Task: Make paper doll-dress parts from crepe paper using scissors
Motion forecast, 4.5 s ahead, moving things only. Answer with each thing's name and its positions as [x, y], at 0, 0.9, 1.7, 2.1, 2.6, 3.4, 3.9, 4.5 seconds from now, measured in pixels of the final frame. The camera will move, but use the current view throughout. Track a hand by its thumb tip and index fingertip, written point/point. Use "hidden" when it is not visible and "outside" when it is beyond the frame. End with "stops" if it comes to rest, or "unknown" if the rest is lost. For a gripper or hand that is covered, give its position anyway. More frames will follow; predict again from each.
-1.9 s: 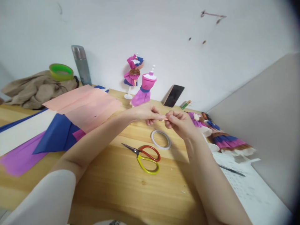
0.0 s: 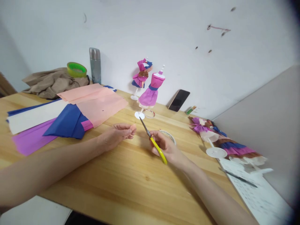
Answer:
scissors with red and yellow handles: [153, 140] [149, 150] [149, 149] [149, 149] [153, 145] [156, 140] [150, 151] [151, 152]
small pleated peach crepe paper piece: [133, 131] [137, 134] [135, 134] [135, 134] [136, 133] [140, 142] [136, 135] [136, 136]
left hand: [134, 131]/[134, 132] [137, 137]/[140, 136] [137, 137]/[139, 136] [137, 137]/[139, 136] [136, 135]/[136, 132] [139, 143]/[142, 143] [137, 138]/[136, 136] [137, 138]/[136, 138]
right hand: [150, 149]/[148, 138] [143, 157]/[148, 146] [142, 155]/[147, 148] [143, 155]/[147, 148] [144, 148]/[151, 145] [148, 151]/[153, 142] [144, 161]/[148, 150] [142, 159]/[148, 151]

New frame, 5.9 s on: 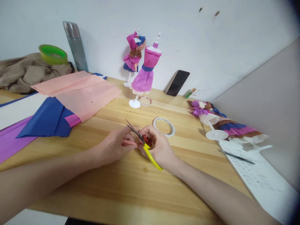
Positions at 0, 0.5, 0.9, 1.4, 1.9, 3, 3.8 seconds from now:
scissors with red and yellow handles: [145, 144] [151, 133] [150, 136] [148, 138] [155, 132] [154, 137] [155, 133]
small pleated peach crepe paper piece: [130, 142] [134, 132] [135, 130] [134, 127] [136, 127] [137, 138] [139, 140]
left hand: [137, 146]/[138, 139] [141, 140]/[141, 138] [141, 139]/[138, 144] [138, 134]/[138, 140] [128, 131]/[134, 126] [132, 140]/[130, 142] [136, 144]/[134, 148]
right hand: [136, 147]/[142, 140] [137, 139]/[147, 131] [135, 140]/[146, 134] [132, 145]/[144, 134] [139, 143]/[152, 128] [139, 145]/[147, 128] [141, 143]/[148, 126]

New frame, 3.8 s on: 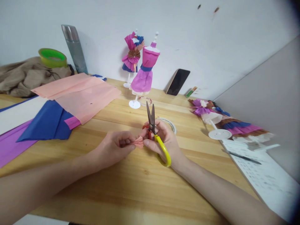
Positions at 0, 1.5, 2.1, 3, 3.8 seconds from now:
scissors with red and yellow handles: [155, 134] [152, 138] [149, 143] [150, 141] [151, 137]
left hand: [136, 146]/[133, 150] [141, 142]/[132, 145] [141, 145]/[137, 145] [143, 142]/[136, 145] [144, 141]/[135, 151]
right hand: [141, 145]/[148, 128] [136, 144]/[144, 128] [133, 149]/[142, 133] [134, 147]/[141, 131] [137, 145]/[143, 132]

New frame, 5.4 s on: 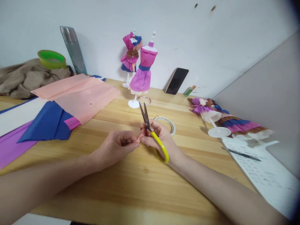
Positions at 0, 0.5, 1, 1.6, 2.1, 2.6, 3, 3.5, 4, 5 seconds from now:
scissors with red and yellow handles: [151, 131] [151, 135] [149, 140] [155, 135] [148, 140] [147, 142] [147, 144] [147, 144] [149, 140] [150, 159]
small pleated peach crepe paper piece: [139, 138] [136, 140] [131, 140] [135, 137] [129, 130] [129, 131] [127, 132] [126, 132] [125, 128] [116, 116]
left hand: [137, 143]/[130, 150] [137, 143]/[133, 147] [135, 145]/[138, 136] [140, 142]/[134, 143] [134, 133]/[129, 133] [134, 135]/[129, 136] [131, 136]/[129, 135] [131, 137]/[129, 137] [130, 131]/[126, 133] [121, 118]/[119, 118]
right hand: [137, 140]/[142, 128] [136, 144]/[143, 130] [133, 141]/[140, 132] [138, 142]/[145, 130] [141, 152]/[139, 137] [137, 153]/[133, 137] [134, 153]/[137, 145] [135, 152]/[135, 140] [139, 146]/[139, 138] [151, 151]/[146, 150]

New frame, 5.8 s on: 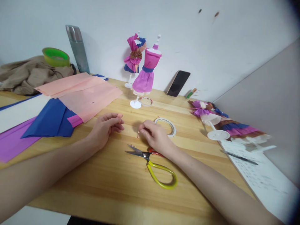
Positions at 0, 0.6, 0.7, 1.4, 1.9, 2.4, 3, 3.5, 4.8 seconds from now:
small pleated peach crepe paper piece: [120, 116] [120, 117] [120, 116] [119, 119] [135, 120] [153, 96] [161, 92] [159, 92] [162, 91]
tiny peach crepe paper scrap: [138, 134] hidden hidden hidden hidden [190, 145] stops
left hand: [124, 118]/[122, 119] [124, 119]/[122, 119] [124, 119]/[122, 120] [121, 123]/[120, 121] [137, 121]/[132, 110] [152, 98]/[161, 89] [166, 97]/[162, 99] [162, 96]/[161, 97] [173, 82]/[157, 99]
right hand: [140, 131]/[139, 137] [141, 138]/[139, 143] [146, 139]/[143, 147] [168, 133]/[170, 139] [143, 136]/[139, 116] [156, 99]/[159, 103] [161, 99]/[161, 95] [166, 95]/[164, 102] [171, 92]/[166, 97]

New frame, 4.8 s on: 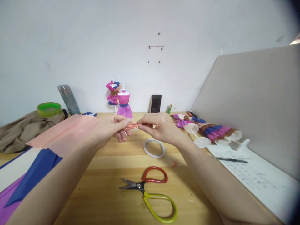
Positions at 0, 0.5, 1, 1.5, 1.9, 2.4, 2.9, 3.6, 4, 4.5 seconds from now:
small pleated peach crepe paper piece: [132, 126] [133, 127] [130, 119] [126, 121] [134, 128] [132, 128] [133, 127] [131, 125] [133, 122] [132, 121]
left hand: [135, 120]/[131, 132] [137, 125]/[132, 121] [121, 109]/[126, 114] [134, 121]/[132, 125] [138, 134]/[135, 136] [136, 130]/[130, 130] [136, 129]/[131, 129] [136, 128]/[129, 128] [135, 125]/[130, 127] [136, 127]/[133, 123]
right hand: [139, 125]/[137, 128] [136, 129]/[135, 132] [138, 121]/[138, 126] [134, 126]/[133, 126] [130, 129]/[133, 129] [133, 123]/[136, 128] [133, 121]/[137, 126] [134, 125]/[135, 126] [135, 122]/[137, 124] [131, 126]/[135, 127]

